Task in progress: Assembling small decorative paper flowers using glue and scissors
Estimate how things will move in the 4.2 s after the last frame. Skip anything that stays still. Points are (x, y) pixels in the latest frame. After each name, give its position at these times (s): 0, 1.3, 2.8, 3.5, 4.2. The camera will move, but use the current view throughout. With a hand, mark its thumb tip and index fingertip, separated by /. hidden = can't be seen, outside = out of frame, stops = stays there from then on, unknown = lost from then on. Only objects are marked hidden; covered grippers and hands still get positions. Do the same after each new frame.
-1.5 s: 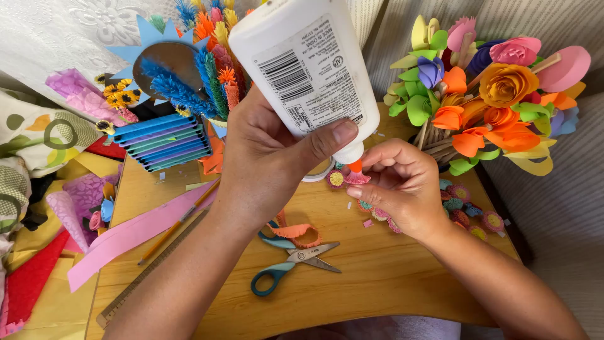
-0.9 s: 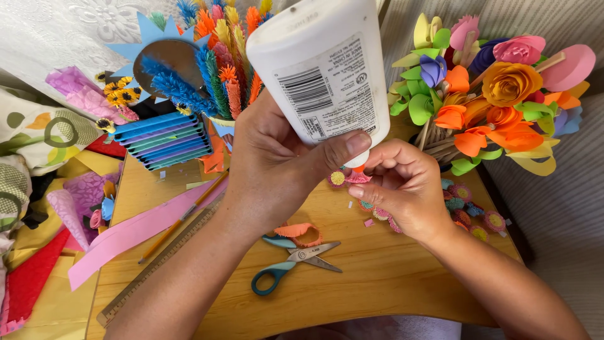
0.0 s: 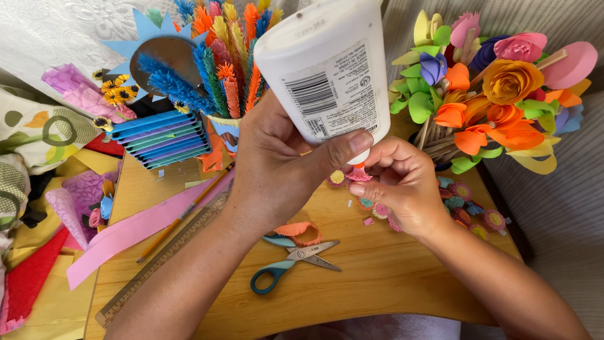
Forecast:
white glue bottle with orange tip: (327, 77) (362, 73) (370, 112) stops
small pink rolled paper flower: (359, 176) (327, 226) (330, 213) (363, 192) (357, 244)
orange fringed paper strip: (297, 230) (297, 230) (297, 230) (305, 222) (323, 241)
left hand: (363, 140)/(347, 110) (359, 118)/(349, 106) (283, 224)/(287, 223) (301, 213)/(315, 214) (318, 228)/(331, 220)
right hand: (351, 190)/(366, 169) (323, 239)/(326, 220) (326, 223)/(327, 205) (359, 203)/(357, 180) (356, 257)/(343, 244)

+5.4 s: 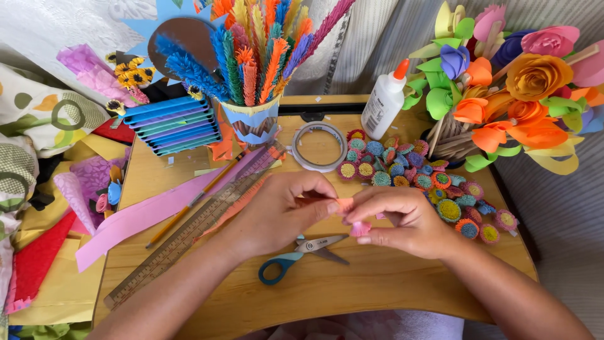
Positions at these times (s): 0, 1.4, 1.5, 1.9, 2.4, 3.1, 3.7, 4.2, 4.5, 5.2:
small pink rolled paper flower: (360, 229) (356, 206) stops
left hand: (335, 207)/(339, 203) (350, 224)/(346, 221) (351, 223)/(348, 220) (351, 213)/(347, 208) (349, 206)/(345, 205) (348, 205)/(342, 207) (350, 205)/(344, 213) (355, 206)/(346, 212) (350, 205)/(344, 206) (348, 204)/(343, 205)
right hand: (357, 239)/(350, 222) (357, 221)/(352, 191) (356, 219)/(355, 189) (358, 217)/(356, 193) (359, 215)/(356, 194) (355, 215)/(362, 178) (359, 216)/(378, 168) stops

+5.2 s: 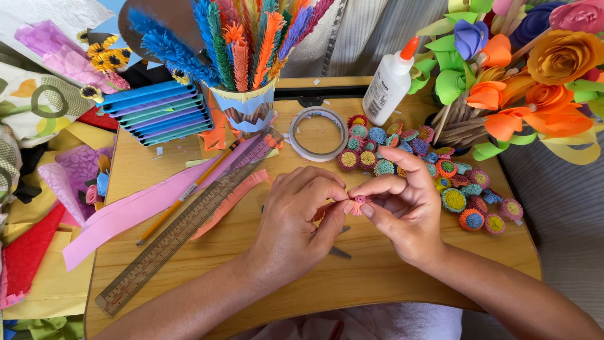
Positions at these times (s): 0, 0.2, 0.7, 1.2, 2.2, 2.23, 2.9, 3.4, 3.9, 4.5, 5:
small pink rolled paper flower: (359, 200) (359, 202) (358, 205) (359, 220) (352, 208) (352, 208) (345, 197) (345, 197) (351, 198) (352, 195) (351, 201)
left hand: (348, 200)/(343, 202) (349, 201)/(342, 203) (344, 204)/(356, 190) (346, 205)/(360, 214) (346, 195)/(345, 201) (346, 195)/(346, 200) (337, 186)/(338, 190) (335, 185)/(338, 186) (346, 195)/(343, 189) (345, 198)/(340, 198) (339, 197)/(340, 202)
right hand: (361, 207)/(381, 154) (362, 210)/(382, 153) (362, 211)/(378, 145) (362, 218)/(367, 140) (357, 206)/(367, 202) (357, 206)/(365, 202) (354, 211)/(350, 195) (354, 209)/(349, 192) (357, 201)/(356, 191) (361, 193)/(362, 187) (358, 203)/(360, 196)

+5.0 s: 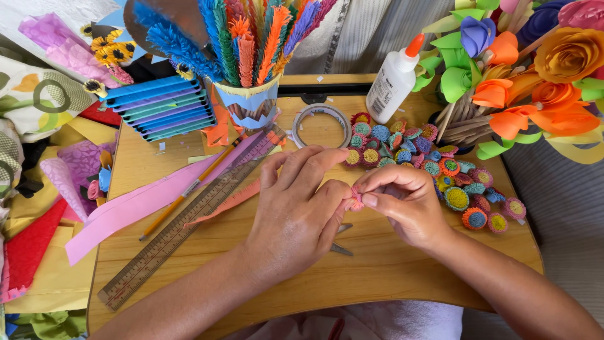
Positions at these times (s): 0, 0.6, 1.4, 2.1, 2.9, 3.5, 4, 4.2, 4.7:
small pink rolled paper flower: (356, 197) (356, 198) (362, 203) (367, 207) (364, 209) (363, 209) (363, 210) (363, 212) (359, 208)
orange fringed paper strip: (240, 196) (239, 198) (240, 199) (246, 198) (246, 199) (244, 199) (245, 199) (248, 201) (258, 201)
left hand: (345, 193)/(346, 199) (341, 191)/(339, 196) (347, 193)/(341, 203) (348, 197)/(350, 206) (351, 201)/(347, 205) (353, 201)/(342, 202) (354, 199)/(343, 200) (348, 197)/(371, 187) (364, 201)/(359, 206)
right hand: (363, 199)/(365, 192) (359, 214)/(359, 197) (358, 212)/(362, 201) (363, 212)/(364, 204) (358, 216)/(360, 203) (362, 217)/(359, 203) (363, 215)/(355, 204) (363, 215)/(353, 204) (363, 211)/(347, 202)

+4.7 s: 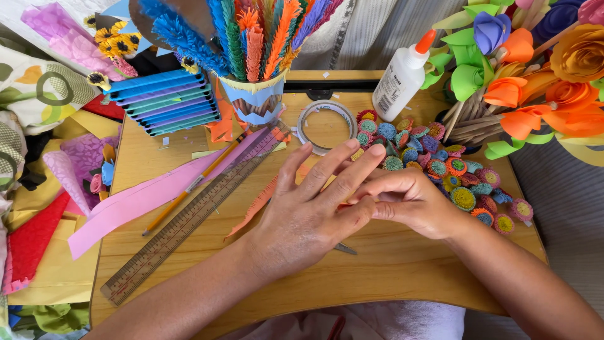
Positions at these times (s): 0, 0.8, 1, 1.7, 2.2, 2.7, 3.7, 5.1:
small pink rolled paper flower: (366, 207) (360, 201) (360, 201) (359, 192) (359, 197) (368, 201) (370, 213) (374, 203)
left hand: (371, 199)/(365, 205) (357, 198)/(347, 194) (356, 200)/(347, 196) (362, 192)/(343, 194) (361, 205)/(353, 197) (357, 201)/(349, 203) (367, 211)/(376, 211) (362, 207)/(357, 197)
right hand: (369, 210)/(353, 200) (353, 212)/(361, 188) (352, 223)/(363, 190) (355, 202)/(363, 194) (361, 203)/(359, 195) (364, 202)/(367, 192) (369, 218)/(380, 192) (368, 201)/(369, 189)

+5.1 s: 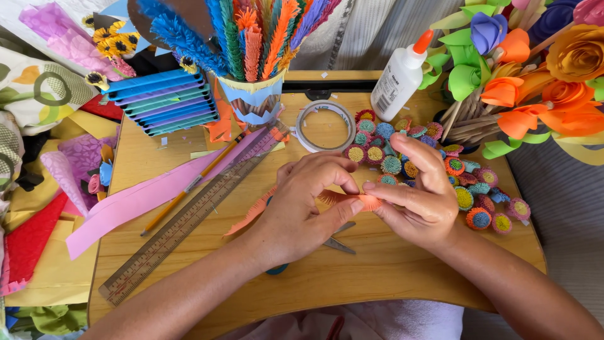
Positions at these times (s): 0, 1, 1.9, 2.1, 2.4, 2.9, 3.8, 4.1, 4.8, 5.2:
small pink rolled paper flower: (372, 201) (366, 210) (335, 168) (334, 167) (336, 167) (336, 163) (346, 183) (346, 177) (343, 174) (343, 163)
orange fringed paper strip: (259, 207) (260, 207) (295, 166) (296, 163) (301, 162) (292, 165) (297, 169) (312, 173) (304, 173) (301, 167)
left hand: (361, 205)/(356, 195) (356, 203)/(351, 206) (326, 163)/(328, 158) (326, 162)/(320, 156) (331, 161)/(331, 163) (325, 162)/(317, 167) (332, 175)/(333, 169) (336, 175)/(352, 168) (336, 169)/(329, 167) (330, 168)/(325, 163)
right hand: (366, 199)/(367, 187) (362, 214)/(363, 198) (327, 173)/(324, 148) (327, 165)/(322, 149) (332, 163)/(327, 150) (338, 161)/(331, 147) (338, 190)/(338, 169) (340, 187)/(336, 148) (339, 170)/(334, 157) (344, 162)/(339, 148)

